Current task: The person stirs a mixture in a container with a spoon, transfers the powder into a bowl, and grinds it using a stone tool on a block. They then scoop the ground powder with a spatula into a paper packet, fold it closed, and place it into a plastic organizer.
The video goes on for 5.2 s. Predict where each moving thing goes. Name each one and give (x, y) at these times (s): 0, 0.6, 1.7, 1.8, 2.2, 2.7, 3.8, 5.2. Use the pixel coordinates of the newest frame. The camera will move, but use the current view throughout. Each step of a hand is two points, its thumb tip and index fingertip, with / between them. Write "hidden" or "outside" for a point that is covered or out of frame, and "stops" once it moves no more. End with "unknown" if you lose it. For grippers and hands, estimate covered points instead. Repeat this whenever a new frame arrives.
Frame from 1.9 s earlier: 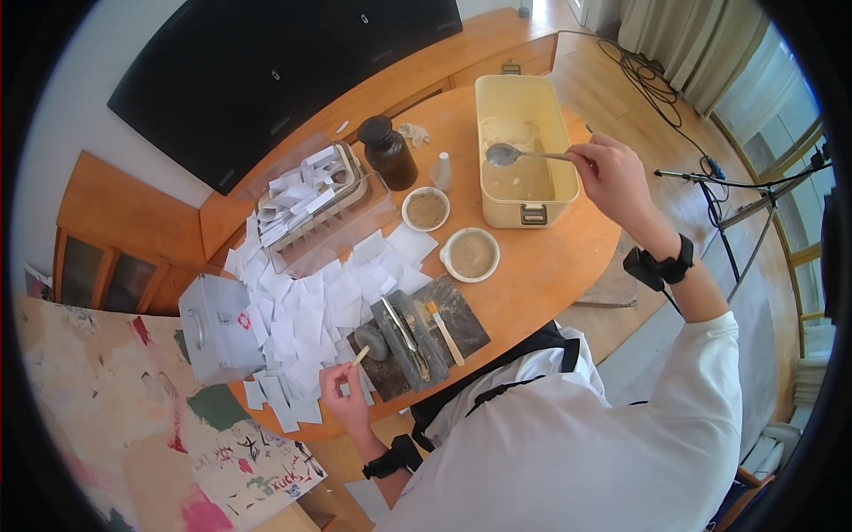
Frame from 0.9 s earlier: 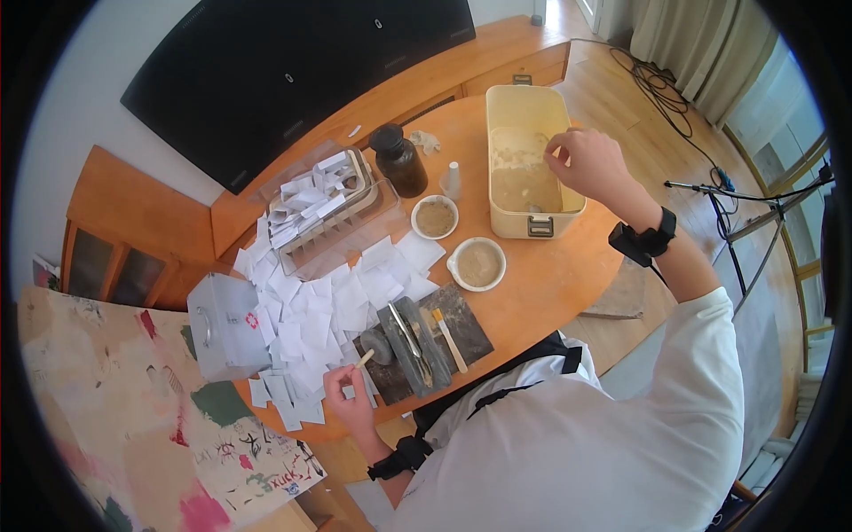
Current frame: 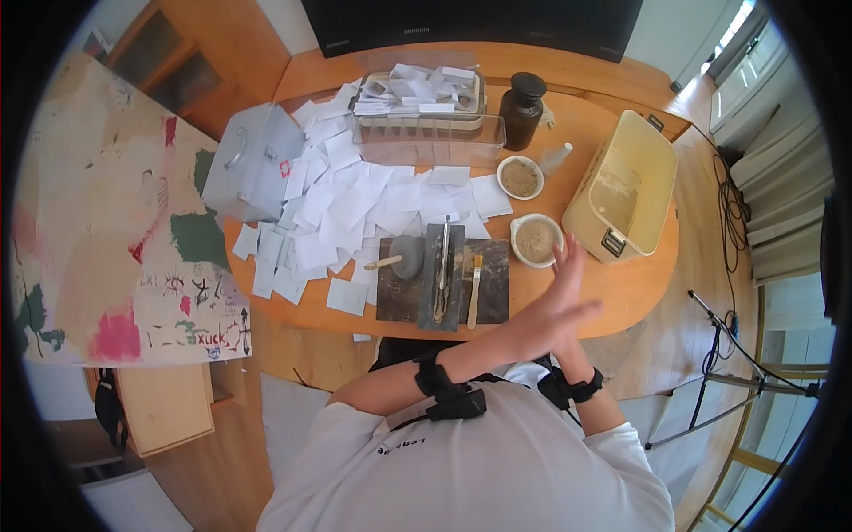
large metal spoon: hidden hidden (614, 232) (614, 232) (616, 235) (615, 225) (663, 196) (562, 236)
left hand: (581, 280)/(573, 245) (596, 333)/(601, 255) (365, 261)/(362, 237) (357, 251)/(352, 228) (364, 222)/(359, 203) (379, 206)/(376, 190) (310, 236)/(305, 222) (335, 185)/(329, 187)
right hand: (550, 287)/(570, 242) (635, 304)/(591, 257) (639, 218)/(640, 218) (637, 227)/(640, 227) (632, 248)/(641, 243) (640, 228)/(640, 228) (684, 216)/(682, 212) (566, 251)/(569, 239)

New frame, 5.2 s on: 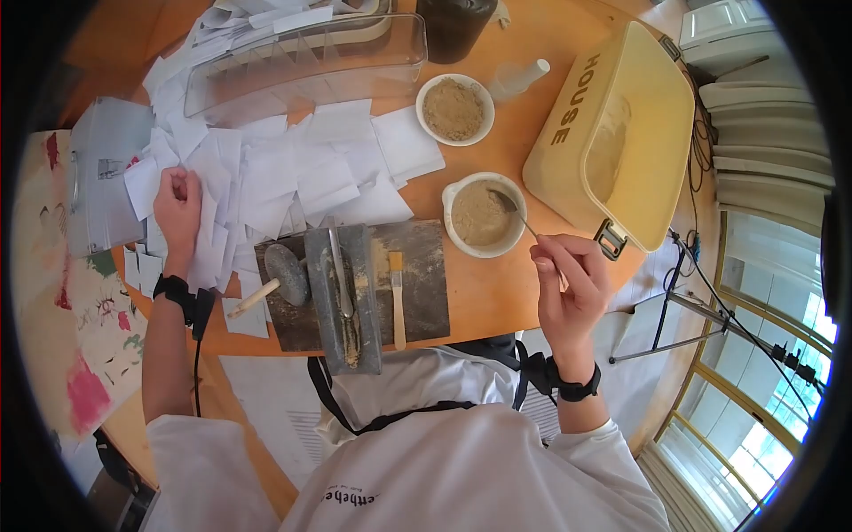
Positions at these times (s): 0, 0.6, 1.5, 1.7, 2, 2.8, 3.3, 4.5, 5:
large metal spoon: (530, 227) (516, 236) (521, 243) stops
right hand: (535, 253)/(542, 237) (535, 261)/(530, 241) (543, 260)/(541, 240) (545, 258)/(538, 241) (546, 255)/(535, 242) (547, 260)/(538, 268) (521, 280)/(534, 252) (541, 269)/(535, 285) (547, 270)/(538, 289)

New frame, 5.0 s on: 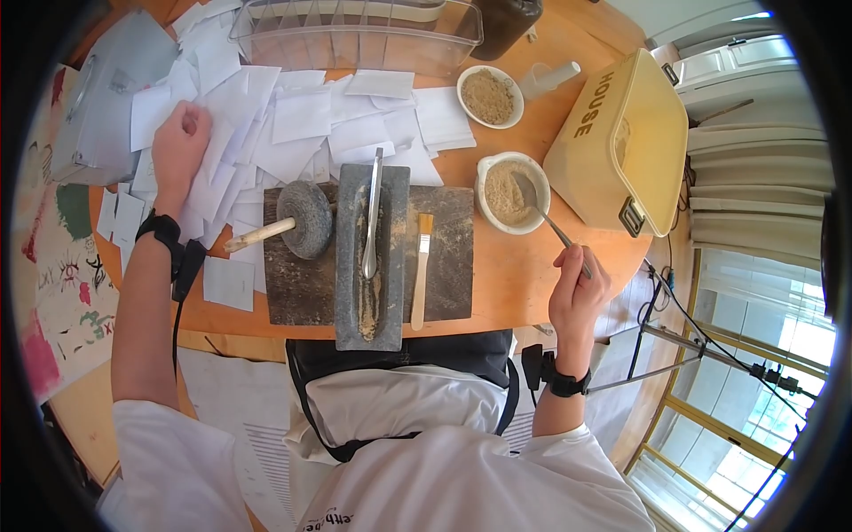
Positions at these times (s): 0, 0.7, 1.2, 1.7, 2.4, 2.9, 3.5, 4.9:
large metal spoon: (549, 221) (555, 223) (563, 229) (498, 252) (452, 259) (447, 265) (444, 258) (388, 313)
right hand: (576, 244)/(563, 268) (596, 239)/(576, 271) (608, 247)/(589, 282) (573, 262)/(555, 309) (529, 261)/(514, 314) (522, 260)/(513, 314) (514, 241)/(516, 300) (402, 349)/(440, 388)

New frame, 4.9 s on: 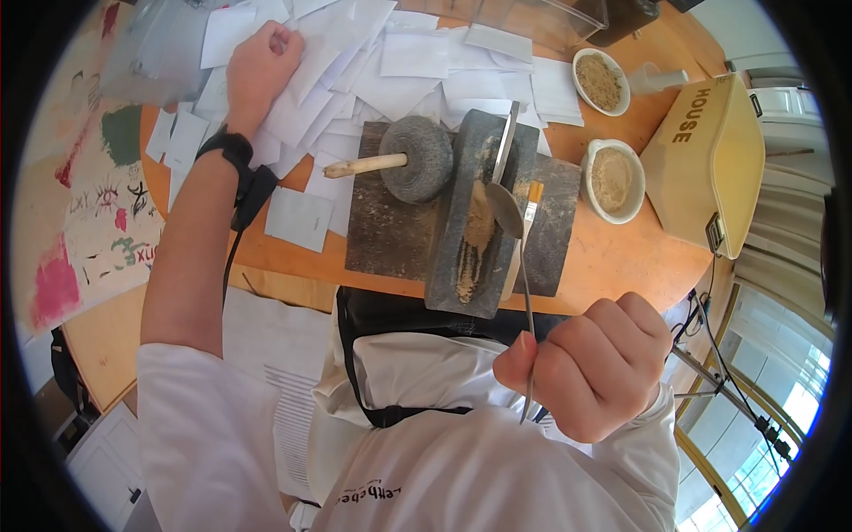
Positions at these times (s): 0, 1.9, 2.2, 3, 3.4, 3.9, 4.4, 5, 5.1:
large metal spoon: (523, 275) (647, 222) (652, 223) (598, 231) (554, 271) (500, 311) (522, 314) (578, 319) (570, 323)
right hand: (533, 317)/(562, 365) (681, 242)/(654, 272) (691, 247)/(665, 279) (678, 251)/(646, 290) (629, 277)/(599, 302) (505, 351)/(531, 387) (521, 375)/(543, 399) (626, 363)/(610, 372) (617, 367)/(605, 378)

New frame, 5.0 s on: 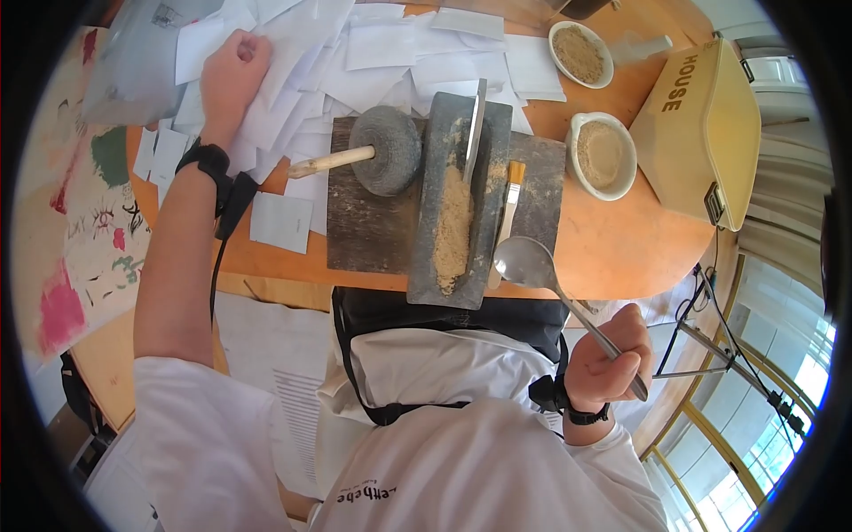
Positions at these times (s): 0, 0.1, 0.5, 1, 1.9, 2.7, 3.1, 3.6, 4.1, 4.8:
large metal spoon: (570, 305) (561, 310) (523, 275) (556, 292) (596, 286) (545, 311) (576, 313) (620, 263) (636, 195) (649, 193)
right hand: (624, 351)/(608, 360) (614, 355)/(604, 367) (593, 295)/(578, 328) (627, 298)/(600, 337) (666, 317)/(636, 338) (576, 360)/(588, 378) (625, 379)/(612, 382) (667, 326)/(642, 334) (666, 217)/(655, 249) (671, 213)/(664, 242)

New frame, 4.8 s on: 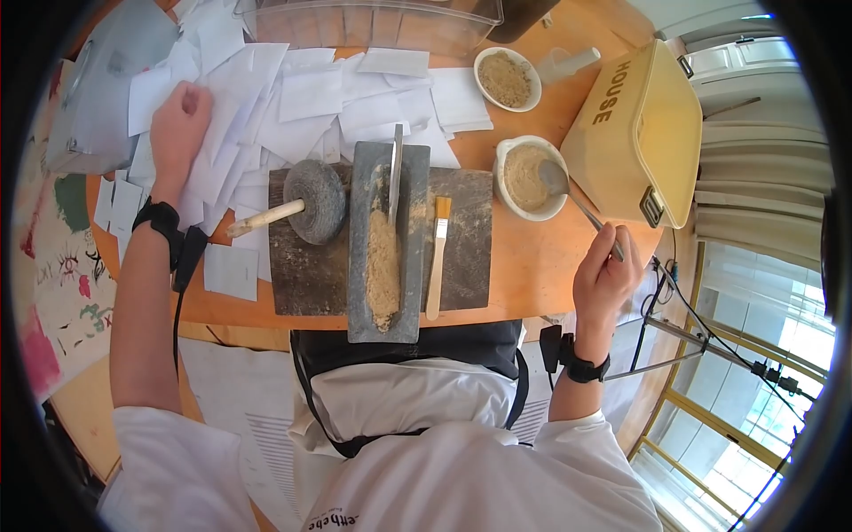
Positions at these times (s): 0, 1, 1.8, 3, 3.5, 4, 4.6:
large metal spoon: (582, 207) (585, 214) (582, 211) (526, 236) (461, 240) (420, 276) (563, 213)
right hand: (606, 223)/(602, 252) (619, 227)/(599, 257) (624, 220)/(597, 253) (613, 244)/(585, 285) (523, 253)/(518, 302) (429, 312)/(460, 350) (603, 254)/(583, 280)

